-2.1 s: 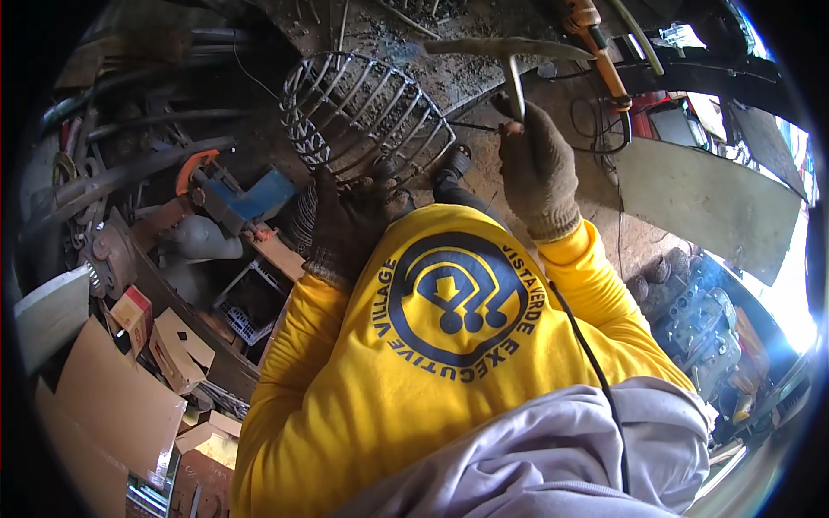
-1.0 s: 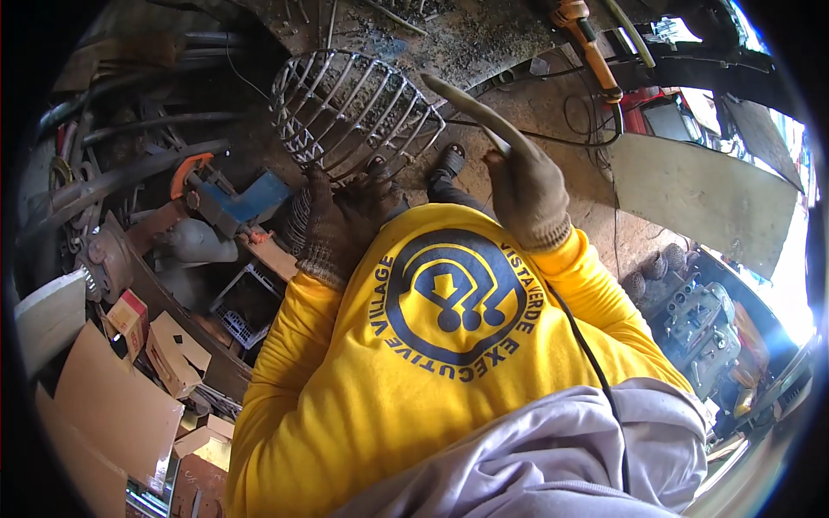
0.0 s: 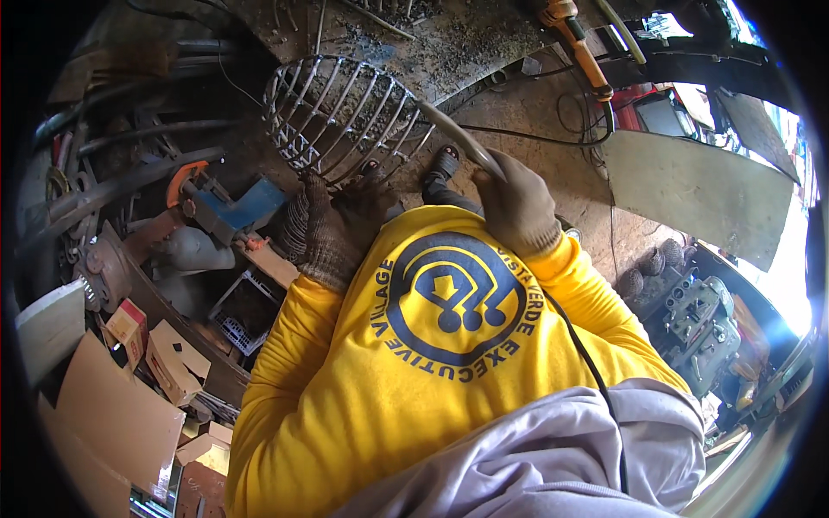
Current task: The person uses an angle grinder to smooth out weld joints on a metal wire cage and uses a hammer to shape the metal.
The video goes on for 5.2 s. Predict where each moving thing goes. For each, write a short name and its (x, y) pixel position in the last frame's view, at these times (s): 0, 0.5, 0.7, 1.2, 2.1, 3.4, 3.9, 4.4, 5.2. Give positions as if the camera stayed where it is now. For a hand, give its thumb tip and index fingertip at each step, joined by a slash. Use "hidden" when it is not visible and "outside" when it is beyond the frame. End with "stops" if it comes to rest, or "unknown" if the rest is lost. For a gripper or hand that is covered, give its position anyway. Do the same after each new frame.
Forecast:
metal chipping hammer: (484, 158) (494, 149) (470, 149) (495, 137) (482, 132) (483, 119) (497, 118) (465, 121) (482, 97)
left hand: (302, 178)/(364, 165) (303, 177)/(368, 163) (304, 179)/(368, 164) (300, 177)/(363, 158) (297, 174)/(362, 171) (296, 167)/(356, 149) (300, 169)/(352, 152) (298, 167)/(357, 150) (298, 162)/(350, 154)
right hand: (483, 184)/(483, 150) (478, 181)/(479, 143) (480, 178)/(475, 146) (487, 169)/(482, 139) (482, 162)/(482, 143) (487, 169)/(484, 138) (483, 166)/(486, 126) (477, 165)/(478, 127) (484, 153)/(486, 122)

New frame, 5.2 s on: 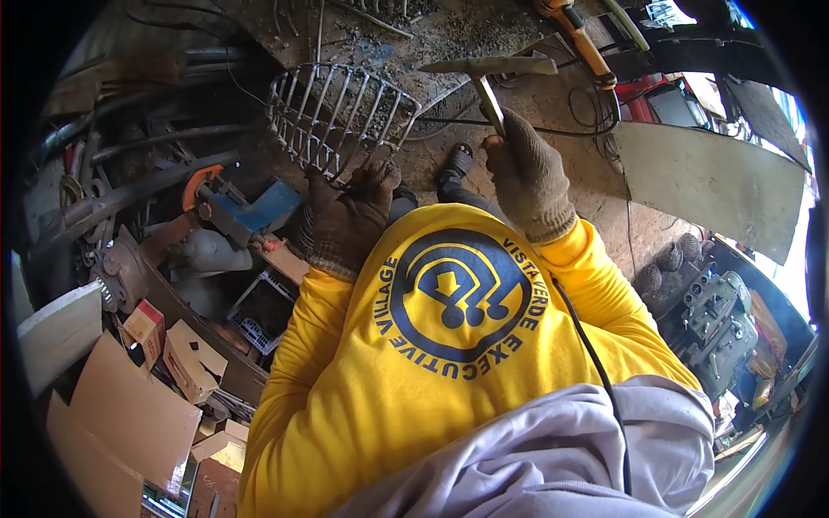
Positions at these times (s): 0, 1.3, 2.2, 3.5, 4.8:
welded metal wire cage: (342, 123) (293, 83) (319, 95) (346, 65) (432, 138)
metal chipping hammer: (484, 91) (502, 107) outside (662, 53) (662, 53)
left hand: (309, 162)/(359, 153) (198, 166)/(224, 170) (190, 154)/(221, 133) (362, 218)/(344, 214) (376, 225)/(362, 199)
right hand: (491, 148)/(492, 116) (493, 128)/(492, 109) outside (581, 55)/(602, 48) (616, 112)/(508, 49)

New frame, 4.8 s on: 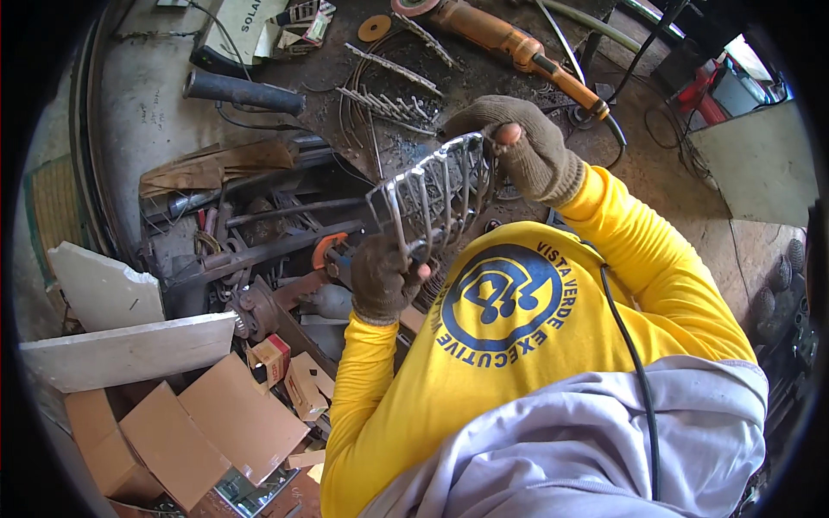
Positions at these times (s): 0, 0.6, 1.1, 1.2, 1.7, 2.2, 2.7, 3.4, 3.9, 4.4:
welded metal wire cage: (435, 194) (417, 190) (406, 184) (403, 183) (399, 185) (405, 186) (417, 190) (393, 199) stops
left hand: (430, 259)/(418, 242) (362, 232)/(352, 218) (356, 208)/(336, 212) (347, 209)/(331, 209) (322, 209)/(314, 207) (338, 212)/(323, 210) (368, 210)/(340, 211) (328, 217)/(308, 213) (307, 222)/(288, 211) (301, 209)/(299, 207)
right hand: (504, 134)/(455, 123) (503, 143)/(460, 104) (521, 192)/(497, 110) (520, 192)/(497, 113) (530, 181)/(509, 115) (521, 206)/(503, 124) (500, 237)/(471, 144) (520, 189)/(509, 114) (524, 177)/(512, 124) (513, 211)/(494, 131)

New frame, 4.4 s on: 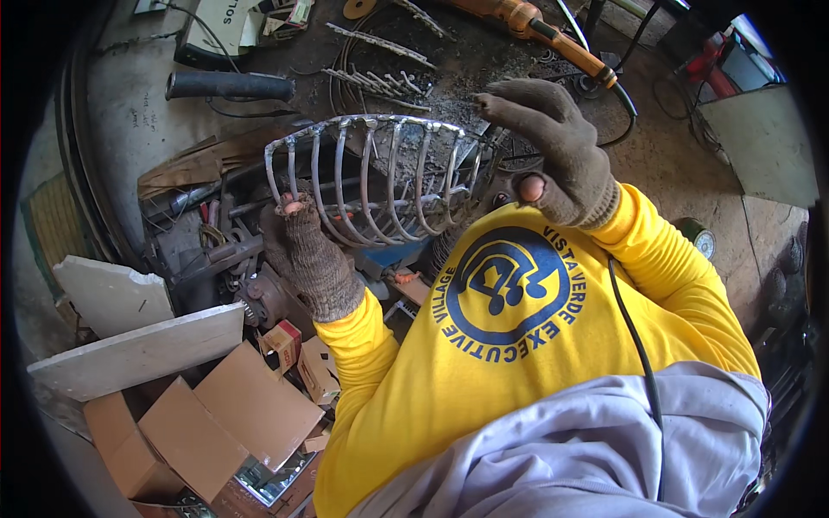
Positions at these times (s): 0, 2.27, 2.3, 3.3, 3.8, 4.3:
welded metal wire cage: (380, 177) (330, 135) (330, 135) (330, 135) (330, 135) (394, 118)
orange angle grinder: (512, 12) outside (365, 9) (504, 32) (578, 46) (580, 104)
left hand: (287, 201)/(288, 197) (454, 61)/(393, 10) (454, 67)/(395, 28) (577, 110)/(515, 45) (529, 143)/(491, 74) (354, 59)/(337, 56)
right hand: (517, 191)/(491, 101) (492, 119)/(511, 60) (492, 133)/(504, 68) (574, 131)/(562, 29) (554, 83)/(566, 22) (552, 143)/(574, 80)

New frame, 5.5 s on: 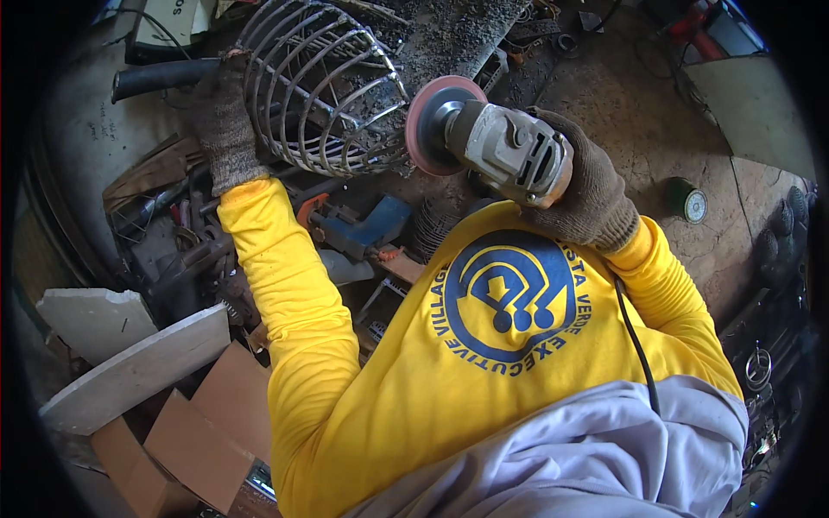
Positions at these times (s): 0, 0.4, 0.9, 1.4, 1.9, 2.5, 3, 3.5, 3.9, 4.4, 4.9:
welded metal wire cage: (324, 88) (333, 92) (355, 97) (373, 111) (382, 116) (381, 129) (361, 145) (385, 126) (389, 118) stops
orange angle grinder: (525, 158) (532, 148) (547, 175) (555, 186) (561, 186) (570, 184) (577, 178) (578, 180) (578, 177) (574, 175) (582, 170)
left hand: (236, 59)/(235, 63) (252, 69)/(239, 65) (274, 73)/(257, 71) (292, 67)/(271, 50) (302, 64)/(290, 43) (296, 74)/(279, 53) (315, 48)/(301, 48) (304, 68)/(289, 45) (288, 70)/(289, 44) (297, 68)/(285, 41) (290, 68)/(283, 40)
right hand: (520, 211)/(533, 117) (529, 211)/(545, 111) (551, 241)/(563, 129) (568, 250)/(564, 137) (582, 252)/(566, 138) (598, 257)/(573, 140) (602, 255)/(582, 133) (605, 253)/(578, 136) (604, 247)/(582, 127) (601, 243)/(577, 128) (607, 236)/(586, 122)

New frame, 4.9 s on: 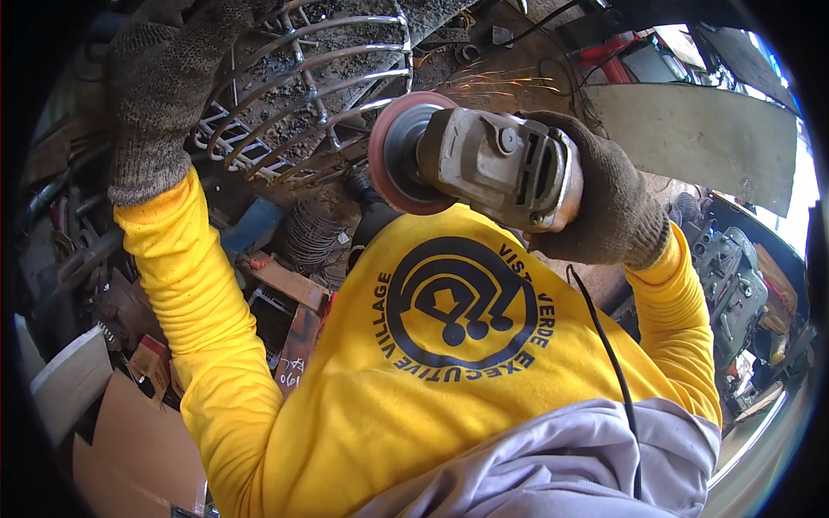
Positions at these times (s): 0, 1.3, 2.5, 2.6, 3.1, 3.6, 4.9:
welded metal wire cage: (308, 85) (318, 86) (317, 92) (315, 93) (317, 91) (318, 94) (291, 92)
orange angle grinder: (512, 168) (500, 171) (504, 175) (511, 177) (499, 176) (496, 178) (511, 180)
left hand: (212, 17)/outside (237, 7)/outside (233, 12)/outside (238, 10)/outside (229, 11)/outside (237, 13)/outside (228, 39)/(214, 31)
right hand: (532, 235)/(524, 123) (528, 241)/(511, 127) (534, 242)/(509, 135) (536, 244)/(516, 137) (527, 243)/(507, 138) (522, 240)/(506, 133) (519, 244)/(518, 147)

